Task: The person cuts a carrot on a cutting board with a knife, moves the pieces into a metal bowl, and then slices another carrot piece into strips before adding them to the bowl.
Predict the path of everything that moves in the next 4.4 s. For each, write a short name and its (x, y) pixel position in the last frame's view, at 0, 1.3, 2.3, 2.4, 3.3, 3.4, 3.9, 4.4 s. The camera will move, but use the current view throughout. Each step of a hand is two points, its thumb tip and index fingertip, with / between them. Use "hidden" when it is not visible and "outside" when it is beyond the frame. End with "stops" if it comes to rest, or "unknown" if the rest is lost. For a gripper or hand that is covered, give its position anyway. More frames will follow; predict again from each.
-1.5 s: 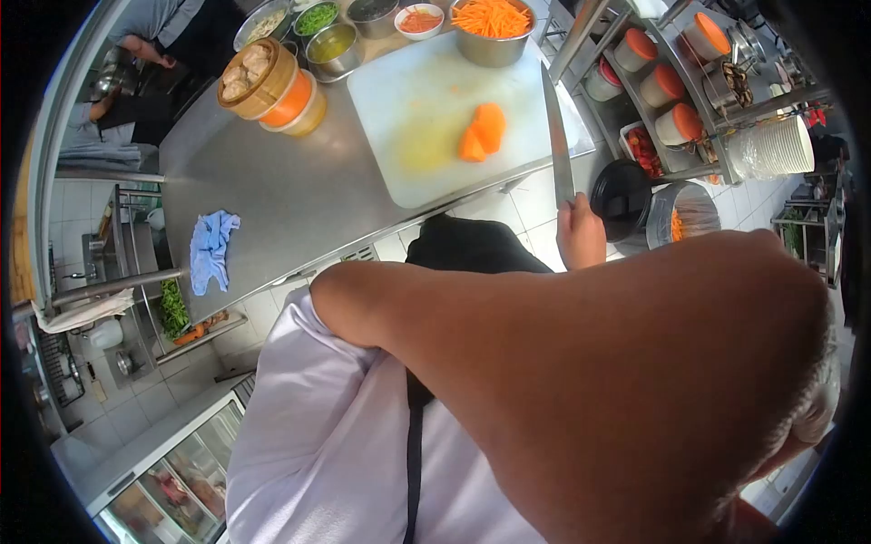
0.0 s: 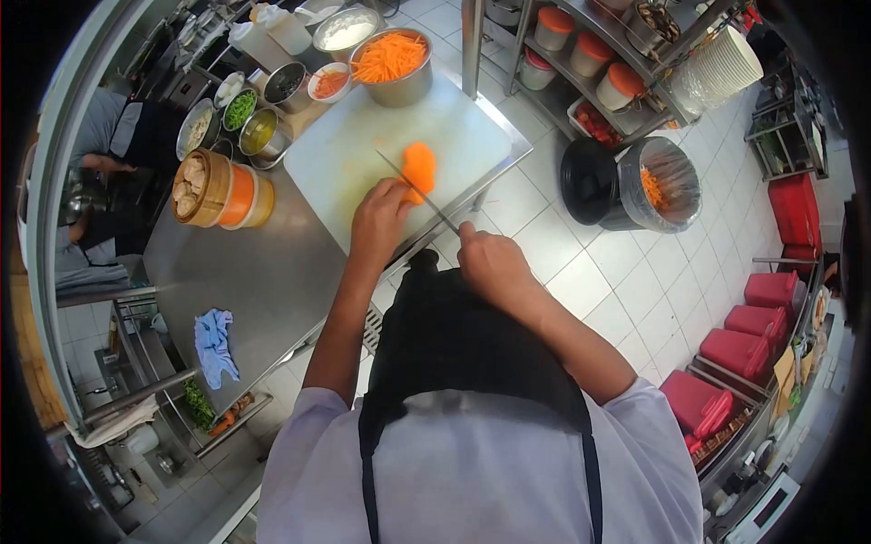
kitchen knife: (422, 194) (397, 171) (414, 186) (413, 186) (388, 169) (396, 173) (410, 181) (409, 184)
right hand: (468, 251)/(473, 243) (441, 220)/(443, 213) (465, 239)/(465, 231) (464, 238)/(465, 231) (436, 219)/(436, 211) (442, 219)/(442, 212) (462, 234)/(465, 226) (459, 237)/(461, 228)

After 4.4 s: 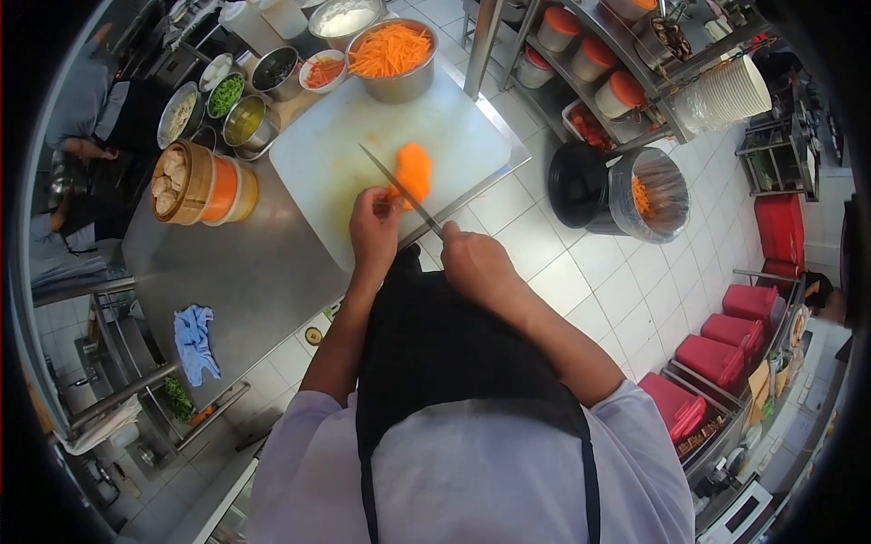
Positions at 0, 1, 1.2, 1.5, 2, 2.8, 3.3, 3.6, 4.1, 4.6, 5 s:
kitchen knife: (404, 192) (397, 183) (397, 187) (392, 184) (386, 179) (380, 176) (391, 178) (400, 184) (400, 189) (390, 185) (389, 180)
left hand: (399, 197)/(387, 194) (397, 199)/(387, 195) (398, 201)/(388, 196) (400, 203)/(388, 197) (401, 202)/(386, 193) (412, 194)/(393, 175) (400, 204)/(387, 193) stops
right hand: (454, 250)/(456, 241) (449, 243)/(453, 234) (449, 244)/(452, 236) (441, 240)/(444, 231) (432, 231)/(435, 222) (435, 234)/(436, 228) (441, 228)/(441, 222) (452, 238)/(456, 232) (449, 247)/(454, 237) (440, 239)/(442, 231) (435, 230)/(439, 224)

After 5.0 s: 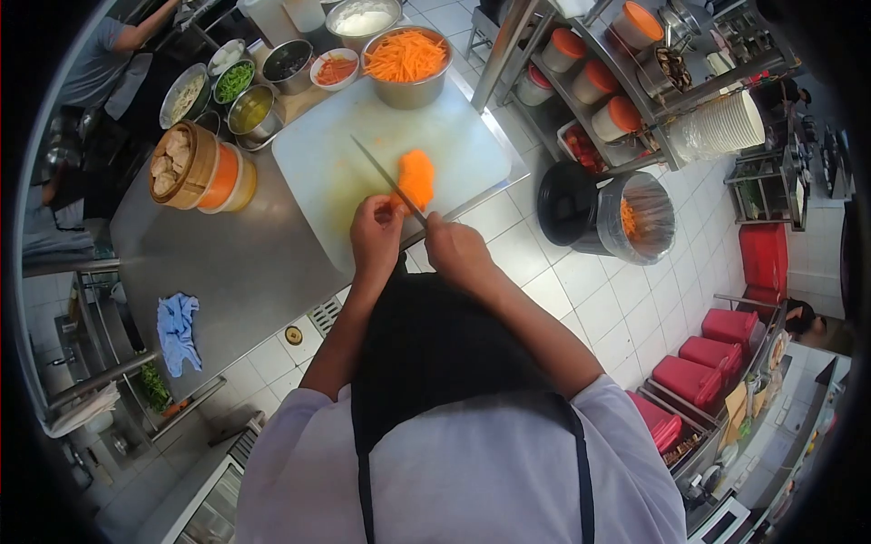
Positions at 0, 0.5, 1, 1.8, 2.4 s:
left hand: (399, 208)/(388, 202) (399, 207)/(390, 202) (399, 206)/(390, 204) (402, 209)/(400, 189) (397, 210)/(388, 202)
right hand: (435, 237)/(439, 232) (449, 251)/(452, 243) (443, 247)/(444, 241) (431, 239)/(433, 233) (448, 251)/(454, 244)

